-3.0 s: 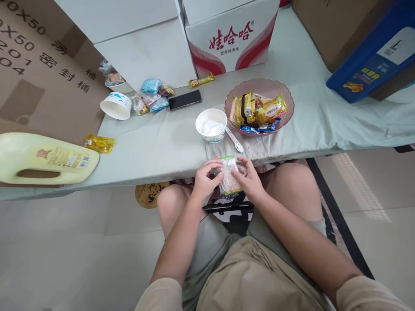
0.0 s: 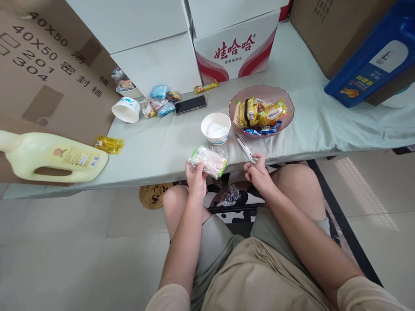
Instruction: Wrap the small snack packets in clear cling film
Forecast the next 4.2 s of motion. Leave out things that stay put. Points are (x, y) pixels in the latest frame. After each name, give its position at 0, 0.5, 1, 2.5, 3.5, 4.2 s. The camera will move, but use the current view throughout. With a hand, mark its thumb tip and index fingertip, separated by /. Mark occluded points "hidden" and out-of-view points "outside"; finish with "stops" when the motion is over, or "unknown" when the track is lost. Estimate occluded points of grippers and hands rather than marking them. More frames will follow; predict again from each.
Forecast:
green-edged wafer packet: (209, 161) (225, 167) (220, 166) (241, 159) (257, 122) (256, 124)
clear cling film sheet: (207, 160) (227, 168) (236, 170) (219, 165) (220, 174) (218, 174)
left hand: (203, 161)/(196, 163) (221, 170)/(213, 160) (202, 159)/(201, 162) (206, 161)/(207, 163) (203, 164)/(207, 167) (206, 166)/(208, 169)
right hand: (246, 166)/(250, 158) (237, 172)/(237, 164) (254, 163)/(247, 167) (237, 167)/(235, 162) (263, 145)/(263, 130) (237, 167)/(237, 153)

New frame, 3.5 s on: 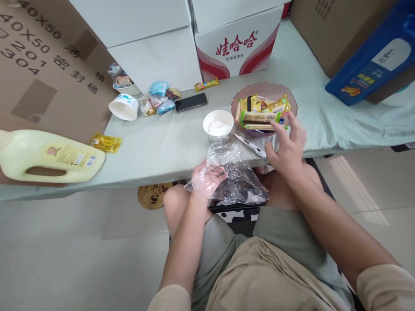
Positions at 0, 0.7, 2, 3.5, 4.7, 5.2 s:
clear cling film sheet: (224, 173) (221, 173) (224, 166) (235, 184) (229, 179) (226, 178)
left hand: (206, 162)/(210, 165) (209, 164)/(211, 168) (202, 167)/(200, 164) (212, 175)/(224, 164) (212, 174)/(215, 168) (221, 171)/(216, 167)
right hand: (267, 143)/(267, 128) (241, 165)/(239, 151) (252, 162)/(247, 161) (237, 173)/(240, 178) (238, 174)/(238, 156) (234, 175)/(237, 175)

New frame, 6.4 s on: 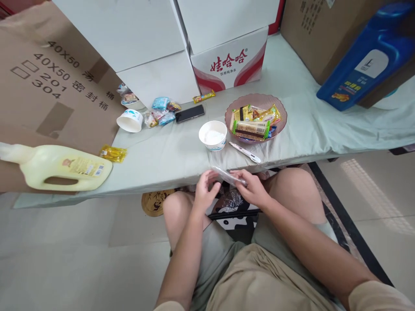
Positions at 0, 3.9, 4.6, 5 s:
light blue snack packet: (167, 118) (167, 118) (165, 120) (165, 127)
left hand: (219, 183)/(214, 173) (145, 113)/(141, 114) (171, 111)/(159, 101) (170, 119)/(159, 112)
right hand: (233, 183)/(233, 183) (227, 181)/(223, 186) (222, 183)/(220, 191) (220, 190)/(218, 197)

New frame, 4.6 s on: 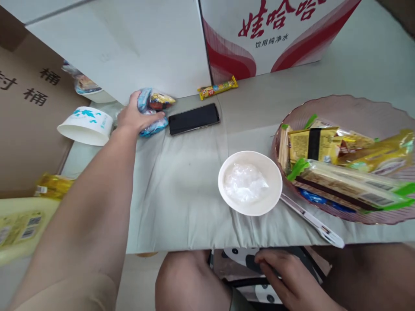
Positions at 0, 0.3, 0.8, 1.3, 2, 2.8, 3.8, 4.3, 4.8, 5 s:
empty paper cup with teal pattern: (86, 126) (86, 126) (86, 126) (86, 126) (85, 124) (84, 122) (78, 233) (59, 236) stops
white square dish: (97, 95) (97, 95) (97, 95) (97, 95) (97, 95) (97, 95) (97, 95) (100, 95) (107, 112) (97, 135)
light blue snack packet: (154, 128) (154, 140) (157, 171) (160, 174) stops
bunch of yellow, pink and blue snack packets: (142, 105) (145, 120) (144, 149) (138, 161) stops
brown and yellow snack packet: (161, 101) (167, 108) (161, 107) (166, 108) (165, 121) stops
bunch of blue and orange snack packets: (80, 79) (80, 79) (80, 79) (80, 79) (80, 79) (80, 79) (80, 79) (64, 73) (72, 95) (56, 120)
left hand: (165, 112)/(142, 93) (164, 127)/(144, 111) (168, 154)/(148, 133) (167, 104)/(167, 101) unknown
right hand: (260, 261)/(256, 273) (260, 279)/(254, 287) (264, 292)/(254, 296) (262, 291)/(252, 295) (251, 288)/(244, 286) (236, 279)/(228, 275) (248, 290)/(240, 285) (252, 260)/(244, 258) (251, 268)/(242, 265) (253, 275)/(244, 272)

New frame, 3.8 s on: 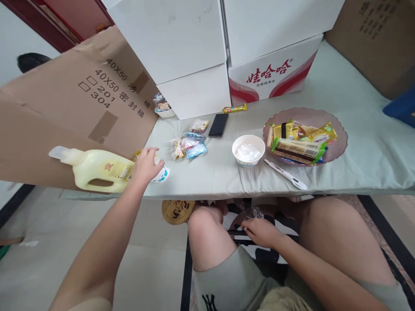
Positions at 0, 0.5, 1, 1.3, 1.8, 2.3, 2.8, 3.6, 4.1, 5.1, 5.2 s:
white square dish: (165, 112) (167, 111) (168, 121) (164, 132) (170, 129) (151, 118) (129, 106) (138, 129) (131, 126) (143, 135) (143, 135)
bunch of blue and orange snack packets: (161, 103) (159, 102) (159, 112) (157, 122) (189, 122) (180, 129) stops
left hand: (161, 160)/(159, 149) (169, 119)/(166, 109) (168, 127)/(166, 125) (162, 140)/(163, 138) (164, 117)/(162, 121) unknown
right hand: (248, 230)/(242, 231) (254, 220)/(248, 222) (252, 223)/(246, 224) (252, 224)/(246, 226) (252, 225)/(246, 226) (252, 224)/(246, 225) (251, 224)/(245, 226) (250, 225)/(246, 227) (251, 225)/(246, 228) (254, 231)/(247, 231) (257, 231)/(249, 231)

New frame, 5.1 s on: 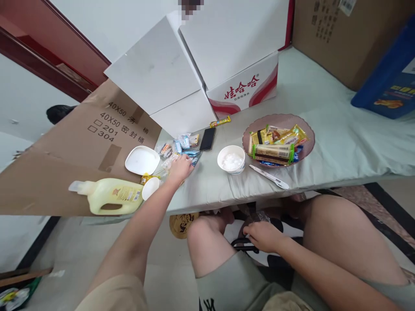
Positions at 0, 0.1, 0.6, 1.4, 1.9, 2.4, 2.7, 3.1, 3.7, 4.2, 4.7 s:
white utility knife: (269, 177) (269, 177) (269, 177) (275, 195) (278, 194) (278, 186) (264, 182) (283, 190) (288, 182) (258, 172) (260, 169)
light blue snack packet: (194, 160) (194, 161) (215, 185) (242, 202) (262, 208) (250, 176) (251, 177) (242, 177) (240, 173) (232, 181) (250, 180)
left hand: (192, 166)/(193, 168) (191, 161)/(192, 165) (213, 180)/(220, 181) (251, 215)/(268, 210) (256, 205)/(261, 199) (256, 188)/(244, 170) (258, 189)/(244, 172) (251, 187)/(237, 171) (245, 176)/(235, 174) (232, 180)/(226, 177) (249, 184)/(241, 182)
right hand: (251, 236)/(245, 237) (253, 236)/(247, 237) (251, 214)/(245, 213) (278, 204)/(271, 195) (266, 208)/(267, 202) (280, 199)/(277, 195) (271, 193)/(265, 196) (286, 195)/(279, 186) (253, 190)/(250, 177) (265, 185)/(259, 181) (258, 190)/(252, 177)

